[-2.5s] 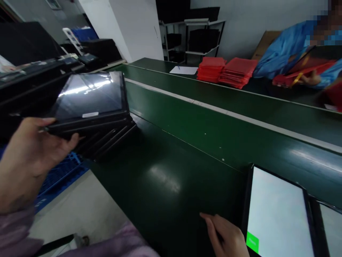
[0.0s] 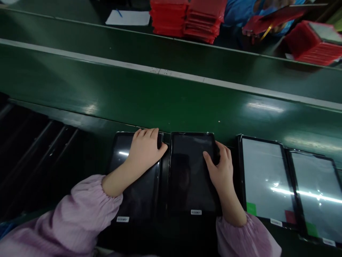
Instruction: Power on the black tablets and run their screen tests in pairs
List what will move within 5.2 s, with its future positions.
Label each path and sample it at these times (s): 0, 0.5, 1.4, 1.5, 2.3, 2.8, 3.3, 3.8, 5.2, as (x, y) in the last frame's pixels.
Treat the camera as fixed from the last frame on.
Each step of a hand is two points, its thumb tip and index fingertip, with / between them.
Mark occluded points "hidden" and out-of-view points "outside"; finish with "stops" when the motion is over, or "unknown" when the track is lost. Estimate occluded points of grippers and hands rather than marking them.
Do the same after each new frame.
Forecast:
black tablet: (193, 173) (226, 172) stops
black tablet: (136, 177) (135, 178) (176, 167) stops
left hand: (162, 141)/(158, 130) (106, 154)/(104, 140) (164, 165)/(152, 141) (166, 159)/(152, 136) (159, 179)/(151, 157) (157, 195)/(146, 162) (159, 180)/(150, 158) (155, 197)/(149, 164) (152, 192)/(148, 164)
right hand: (206, 149)/(212, 142) (240, 163)/(244, 151) (251, 201)/(245, 186) (249, 206)/(238, 195) (253, 208)/(241, 201) (241, 212)/(230, 210) (248, 212)/(236, 209) (237, 211)/(228, 212) (229, 206)/(220, 205)

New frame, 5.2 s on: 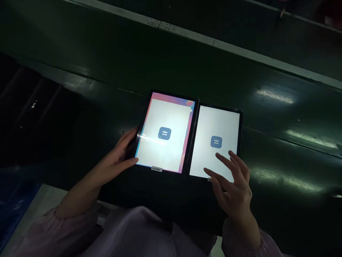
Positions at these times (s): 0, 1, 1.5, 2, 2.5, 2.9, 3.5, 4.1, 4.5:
left hand: (138, 154)/(137, 129) (146, 104)/(145, 98) (145, 105)/(145, 100) (145, 109)/(146, 101) (146, 108)/(146, 102) (145, 104)/(145, 99) (144, 106)/(148, 100) (150, 126)/(152, 102) (155, 130)/(154, 102)
right hand: (211, 173)/(203, 171) (234, 144)/(225, 137) (223, 151)/(213, 149) (210, 151)/(201, 144) (233, 145)/(225, 138) (235, 144)/(226, 138) (182, 129)/(178, 126) (186, 132)/(181, 130) (184, 132)/(180, 133)

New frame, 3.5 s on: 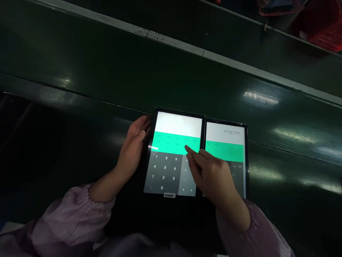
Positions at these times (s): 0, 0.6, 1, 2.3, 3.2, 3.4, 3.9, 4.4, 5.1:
left hand: (146, 128)/(148, 118) (152, 146)/(152, 119) (158, 150)/(154, 118) (156, 131)/(156, 110) (156, 126)/(156, 108) (155, 125)/(157, 109) (154, 127)/(157, 108) (163, 131)/(157, 107) (155, 122)/(158, 107)
right hand: (192, 153)/(184, 145) (195, 154)/(188, 150) (195, 156)/(187, 153) (231, 144)/(221, 142) (231, 148)/(219, 144) (228, 149)/(214, 149) (224, 150)/(218, 162) (235, 145)/(220, 147) (234, 136)/(220, 137)

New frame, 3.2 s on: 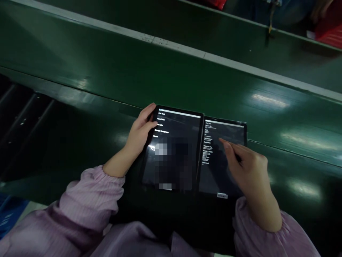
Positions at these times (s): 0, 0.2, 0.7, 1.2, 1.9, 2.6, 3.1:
left hand: (156, 122)/(157, 105) (154, 121)/(157, 106) (154, 123)/(157, 106) (162, 127)/(157, 105) (155, 118)/(158, 104) (160, 121)/(159, 104) (154, 118)/(159, 104)
right hand: (225, 143)/(215, 141) (221, 143)/(210, 145) (218, 145)/(214, 159) (228, 140)/(216, 143) (228, 132)/(217, 134) (232, 135)/(221, 135) (231, 134)/(220, 138)

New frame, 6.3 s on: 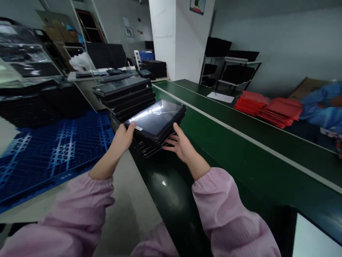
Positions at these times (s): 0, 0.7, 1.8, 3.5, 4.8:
black tablet: (156, 118) (200, 177) (268, 252) outside outside
black tablet: (159, 136) (180, 171) (204, 189) (198, 189) (230, 200)
left hand: (138, 121)/(135, 126) (186, 163)/(185, 166) (216, 177)/(211, 165) (196, 173)/(194, 162) (223, 176)/(219, 169)
right hand: (169, 124)/(171, 125) (215, 194)/(208, 181) outside/(300, 253) outside/(309, 254) outside

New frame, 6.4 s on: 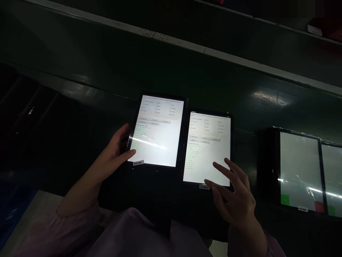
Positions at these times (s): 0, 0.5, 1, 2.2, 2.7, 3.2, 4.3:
left hand: (136, 145)/(127, 122) (137, 155)/(127, 124) (135, 152)/(128, 124) (135, 152)/(131, 123) (133, 155)/(132, 124) (135, 136)/(132, 118) (136, 108)/(136, 98)
right hand: (214, 181)/(204, 182) (211, 184)/(201, 186) (218, 176)/(208, 172) (198, 180)/(190, 179) (197, 181)/(189, 182) (229, 156)/(220, 155) (223, 151)/(213, 150)

